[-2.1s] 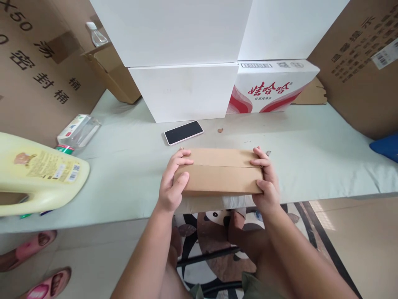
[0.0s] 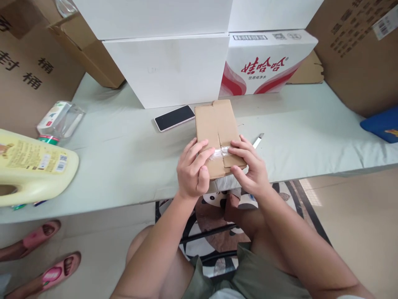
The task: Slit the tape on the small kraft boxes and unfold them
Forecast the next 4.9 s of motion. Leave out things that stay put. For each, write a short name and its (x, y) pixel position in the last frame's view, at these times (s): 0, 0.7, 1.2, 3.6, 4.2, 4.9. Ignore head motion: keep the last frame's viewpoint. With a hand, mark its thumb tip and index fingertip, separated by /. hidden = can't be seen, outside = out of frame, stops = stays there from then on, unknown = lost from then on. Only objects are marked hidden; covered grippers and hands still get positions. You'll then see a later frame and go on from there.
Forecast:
small kraft box: (218, 139) (222, 138) (222, 139) (223, 136) (207, 132) (201, 130)
white utility knife: (257, 142) (252, 152) (260, 136) (282, 197) (246, 145) hidden
left hand: (204, 166)/(215, 150) (214, 170)/(218, 151) (214, 169)/(218, 150) (224, 169)/(222, 149) (190, 158)/(178, 136) (166, 146)/(158, 139)
right hand: (230, 166)/(227, 151) (252, 149)/(247, 140) (249, 149)/(252, 137) (282, 193)/(270, 196) (236, 156)/(242, 140) (230, 164)/(224, 145)

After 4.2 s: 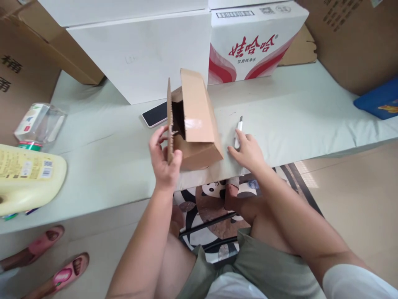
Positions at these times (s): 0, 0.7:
left hand: (178, 152)/(163, 129) (155, 142)/(146, 136)
right hand: (230, 146)/(235, 129) (222, 155)/(215, 136)

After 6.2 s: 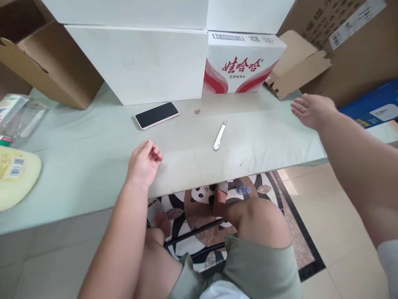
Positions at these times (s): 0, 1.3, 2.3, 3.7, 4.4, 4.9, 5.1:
small kraft box: (53, 66) (7, 65) (129, 169) (223, 177) (215, 169) (216, 137) (226, 141)
left hand: (155, 137)/(153, 148) (44, 160)/(71, 187) (113, 149)/(129, 144) (171, 145)/(157, 139) (155, 146)/(155, 144) (145, 145)/(166, 149) (174, 153)/(184, 158)
right hand: (300, 101)/(302, 100) (50, 71)/(50, 69) (224, 165)/(230, 153) (241, 155)/(231, 160) (236, 156)/(231, 141) (230, 160)/(237, 131) (237, 164)/(237, 135)

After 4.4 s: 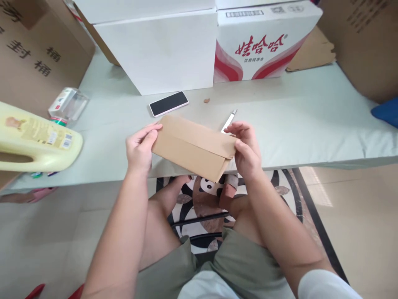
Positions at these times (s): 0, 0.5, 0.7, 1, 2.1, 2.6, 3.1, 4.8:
small kraft box: (194, 148) (198, 121) (207, 125) (209, 129) (201, 135) (205, 133) stops
white utility knife: (228, 122) hidden hidden hidden (225, 135) (284, 139) (235, 185) (274, 177)
left hand: (155, 129)/(156, 128) (149, 129)/(170, 135) (174, 138)/(187, 144) unknown
right hand: (231, 143)/(228, 127) (224, 146)/(236, 117) (230, 151)/(234, 121) (228, 148)/(223, 128) (229, 140)/(227, 137) (261, 145)/(259, 131) (226, 179)/(215, 184) (257, 170)/(248, 173)

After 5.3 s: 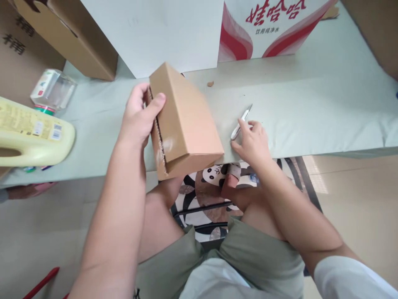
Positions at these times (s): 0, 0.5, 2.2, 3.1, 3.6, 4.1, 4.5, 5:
small kraft box: (199, 120) (180, 124) (145, 151) (168, 132) (252, 113) outside hidden hidden
right hand: (234, 143)/(238, 122) (213, 157)/(209, 133) (216, 146)/(216, 150) (230, 117)/(233, 118) (293, 141)/(291, 154) unknown

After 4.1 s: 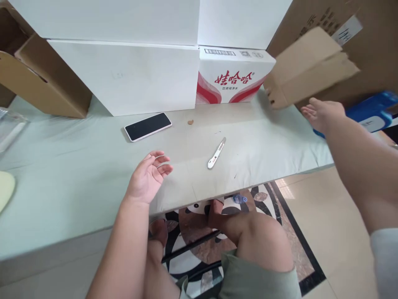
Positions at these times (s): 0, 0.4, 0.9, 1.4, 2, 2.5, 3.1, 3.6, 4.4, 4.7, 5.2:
small kraft box: (42, 75) (42, 75) (42, 75) (41, 75) (103, 135) (177, 168) (198, 163) (200, 172) (197, 177) (197, 181) (188, 176)
left hand: (156, 156)/(161, 154) (129, 161)/(139, 158) (46, 187)/(58, 186) (41, 189)/(41, 191) (2, 203)/(5, 204) (45, 177)/(88, 162) (135, 168)/(141, 167) (149, 170)/(145, 164) (155, 171)/(153, 152) (154, 168)/(164, 163) (140, 165)/(148, 161)

